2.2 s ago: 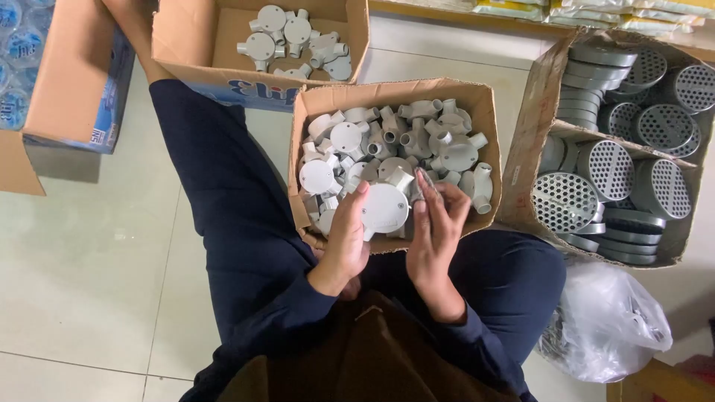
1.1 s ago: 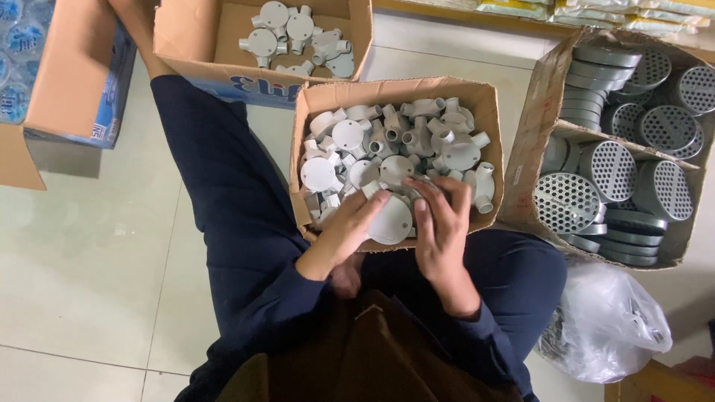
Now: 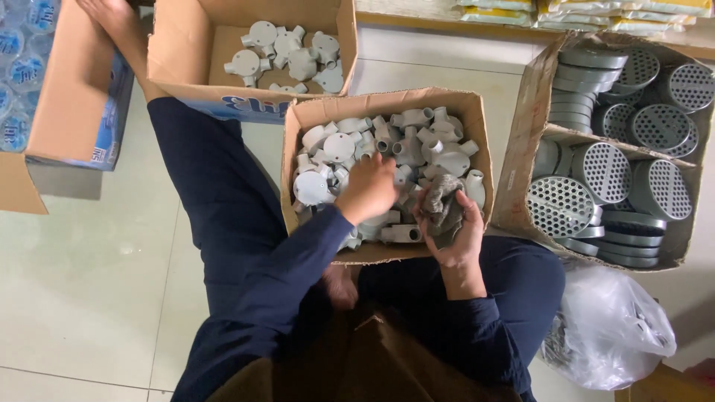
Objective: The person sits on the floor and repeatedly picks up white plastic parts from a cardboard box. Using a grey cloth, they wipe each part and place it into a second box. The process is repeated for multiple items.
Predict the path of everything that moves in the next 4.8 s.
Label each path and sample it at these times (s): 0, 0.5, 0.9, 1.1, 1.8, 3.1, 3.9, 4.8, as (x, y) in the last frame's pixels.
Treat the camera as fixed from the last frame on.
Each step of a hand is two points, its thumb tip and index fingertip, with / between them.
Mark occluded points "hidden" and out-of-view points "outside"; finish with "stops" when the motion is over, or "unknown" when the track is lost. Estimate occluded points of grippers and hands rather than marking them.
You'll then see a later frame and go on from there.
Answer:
grey cloth: (442, 209) (432, 204) (433, 189) (384, 205) (374, 214) (402, 217) (407, 218) (390, 204)
white round plastic junction box: (393, 179) (383, 187) (383, 194) (374, 208) (376, 199) (377, 205) stops
left hand: (396, 190)/(388, 176) (381, 171)/(387, 173) (366, 174)/(385, 177) (375, 173)/(386, 172) (352, 187)/(381, 175) (355, 180)/(379, 179) (352, 187)/(380, 183) (361, 184)/(382, 170)
right hand: (461, 192)/(436, 181) (433, 194)/(432, 181) (421, 188)/(431, 170) (383, 198)/(381, 173) (353, 245)/(357, 207) (390, 239)/(404, 203) (406, 241)/(420, 197) (388, 222)/(393, 183)

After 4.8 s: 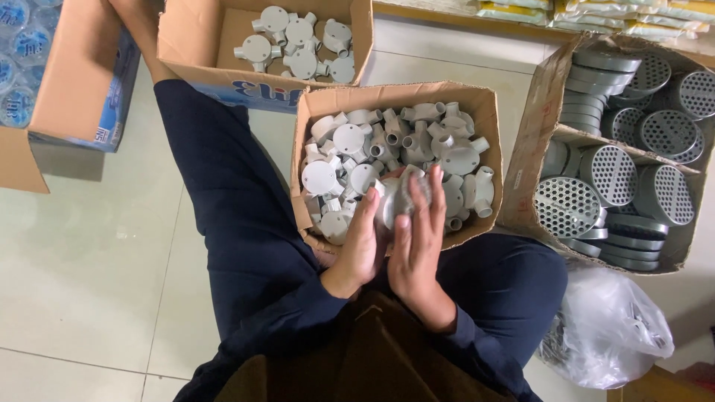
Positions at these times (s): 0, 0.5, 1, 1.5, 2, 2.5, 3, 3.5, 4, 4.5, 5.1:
grey cloth: (407, 199) (413, 199) (384, 217) (392, 256) (442, 215) (433, 210) (418, 218) (405, 220) (445, 192) (430, 197) (446, 201)
white round plastic junction box: (393, 201) (385, 203) (368, 192) (376, 206) (387, 213) (386, 205) (391, 195) (395, 195) (398, 213) (391, 210) (267, 52)
left hand: (379, 177)/(397, 164) (354, 177)/(394, 166) (355, 170)/(385, 168) (359, 174)/(386, 172) (393, 234)/(396, 201) (401, 223)/(398, 181) (400, 201)/(393, 174) (398, 205)/(396, 181) (403, 223)/(404, 194) (402, 225)/(399, 190) (281, 53)/(281, 55)
right hand: (404, 217)/(410, 177) (400, 218)/(403, 185) (371, 242)/(375, 220) (413, 212)/(390, 221) (423, 204)/(424, 208) (424, 228)/(426, 190) (413, 233)/(423, 201) (397, 238)/(396, 206) (452, 194)/(437, 178) (435, 206)/(426, 199) (454, 192)/(435, 179)

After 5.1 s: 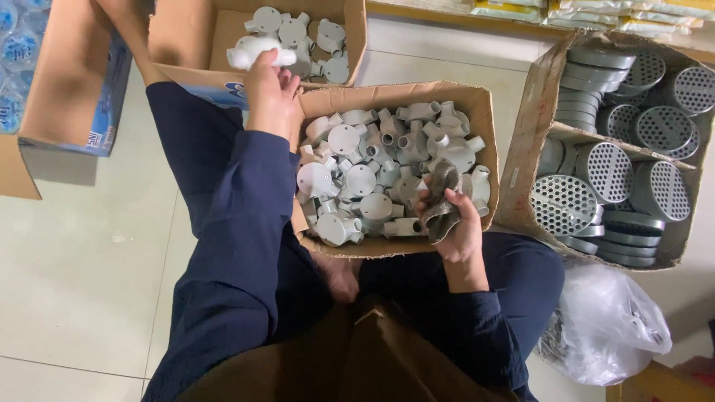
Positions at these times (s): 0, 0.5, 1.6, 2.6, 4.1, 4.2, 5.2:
grey cloth: (441, 201) (441, 201) (381, 179) (395, 196) (408, 227) (410, 242) (395, 185)
white round plastic junction box: (314, 180) (315, 178) (354, 200) (372, 207) (376, 210) (373, 214) (378, 199)
left hand: (272, 54)/(272, 55) (334, 158)/(322, 145) (357, 178)/(373, 181) (361, 183)/(377, 175) (345, 190)/(366, 185) (346, 190)/(362, 185) (363, 182)/(386, 176)
right hand: (449, 192)/(430, 178) (454, 190)/(432, 176) (370, 190)/(373, 162) (384, 227)/(389, 179) (426, 216)/(414, 197) (415, 221)/(408, 203) (380, 209)/(388, 164)

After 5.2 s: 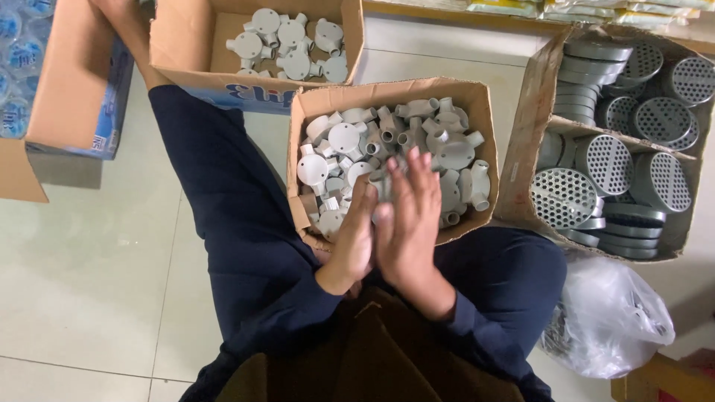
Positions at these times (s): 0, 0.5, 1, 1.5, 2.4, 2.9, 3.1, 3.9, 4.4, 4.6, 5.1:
grey cloth: (397, 184) (408, 199) (410, 209) (415, 217) (389, 216) (417, 195) (412, 190) (402, 212) (398, 196) (401, 192) (409, 207)
white round plastic junction box: (380, 195) (381, 194) (359, 192) (374, 200) (374, 187) (365, 171) (383, 181) (381, 176) (379, 204) (381, 202) (377, 190)
left hand: (365, 181)/(387, 176) (370, 185)/(372, 168) (343, 174)/(354, 155) (367, 196)/(360, 169) (380, 189)/(373, 172) (367, 184)/(346, 164) (395, 198)/(368, 178) (368, 185)/(364, 165) (373, 171)/(392, 171) (370, 180)/(390, 186) (360, 177)/(375, 179)
right hand: (381, 207)/(389, 163) (406, 210)/(418, 179) (409, 205)/(401, 191) (406, 207)/(397, 203) (371, 231)/(377, 210) (425, 210)/(418, 186) (401, 206)/(427, 165) (378, 208)/(400, 205) (391, 212)/(387, 169) (391, 209)/(409, 166) (439, 183)/(425, 176)

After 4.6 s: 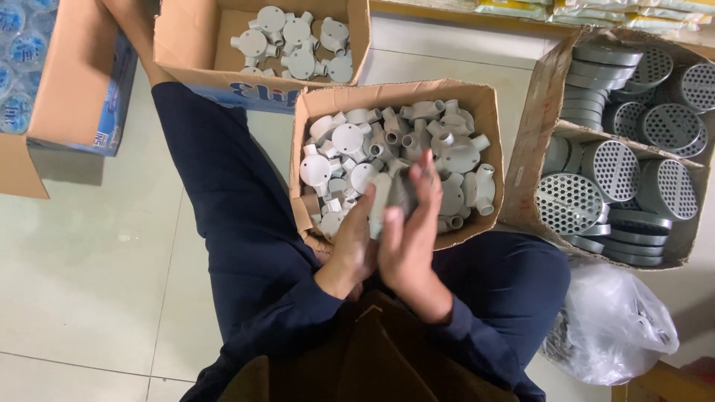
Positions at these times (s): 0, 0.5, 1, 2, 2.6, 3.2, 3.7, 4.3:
grey cloth: (404, 192) (411, 206) (403, 214) (383, 204) (403, 197) (471, 193) (407, 190) (393, 192)
white round plastic junction box: (383, 201) (379, 189) (301, 41) (231, 21) stops
white round plastic junction box: (449, 198) (449, 198) (449, 198) (449, 198) (449, 198) (418, 196) (397, 194) (366, 200)
left hand: (373, 179)/(392, 185) (362, 176)/(377, 177) (282, 53)/(286, 54) (379, 195)/(365, 194) (358, 174)/(360, 163) (437, 212)/(437, 202) (401, 165)/(415, 171) (342, 167)/(385, 174)
right hand: (395, 210)/(413, 165) (442, 182)/(428, 175) (419, 191)/(407, 184) (390, 211)/(397, 202) (410, 185)/(400, 190) (462, 181)/(473, 189) (383, 214)/(401, 183) (394, 219)/(384, 196)

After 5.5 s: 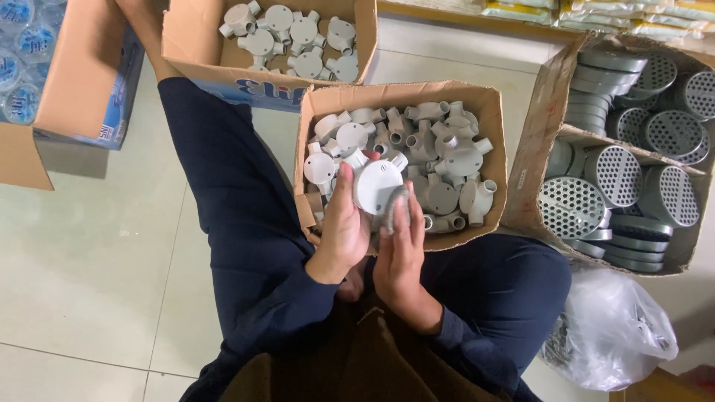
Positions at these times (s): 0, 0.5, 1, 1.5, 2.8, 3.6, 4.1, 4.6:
grey cloth: (395, 209) (418, 223) (436, 192) (401, 187) (380, 225) (395, 220) (411, 206) (432, 209)
white round plastic junction box: (379, 186) (388, 186) (381, 184) (385, 192) (359, 179) (376, 189) (372, 202) (320, 73)
left hand: (344, 165)/(378, 154) (344, 166)/(366, 161) (365, 185)/(372, 162) (377, 196)/(392, 170) (336, 167)/(354, 166) (360, 163)/(385, 173) (360, 176)/(378, 188) (298, 72)/(316, 77)
right hand: (388, 224)/(397, 197) (407, 202)/(401, 209) (430, 198)/(436, 170) (385, 209)/(397, 172) (374, 232)/(369, 217) (379, 230)/(386, 214) (410, 215)/(400, 197) (430, 205)/(432, 182)

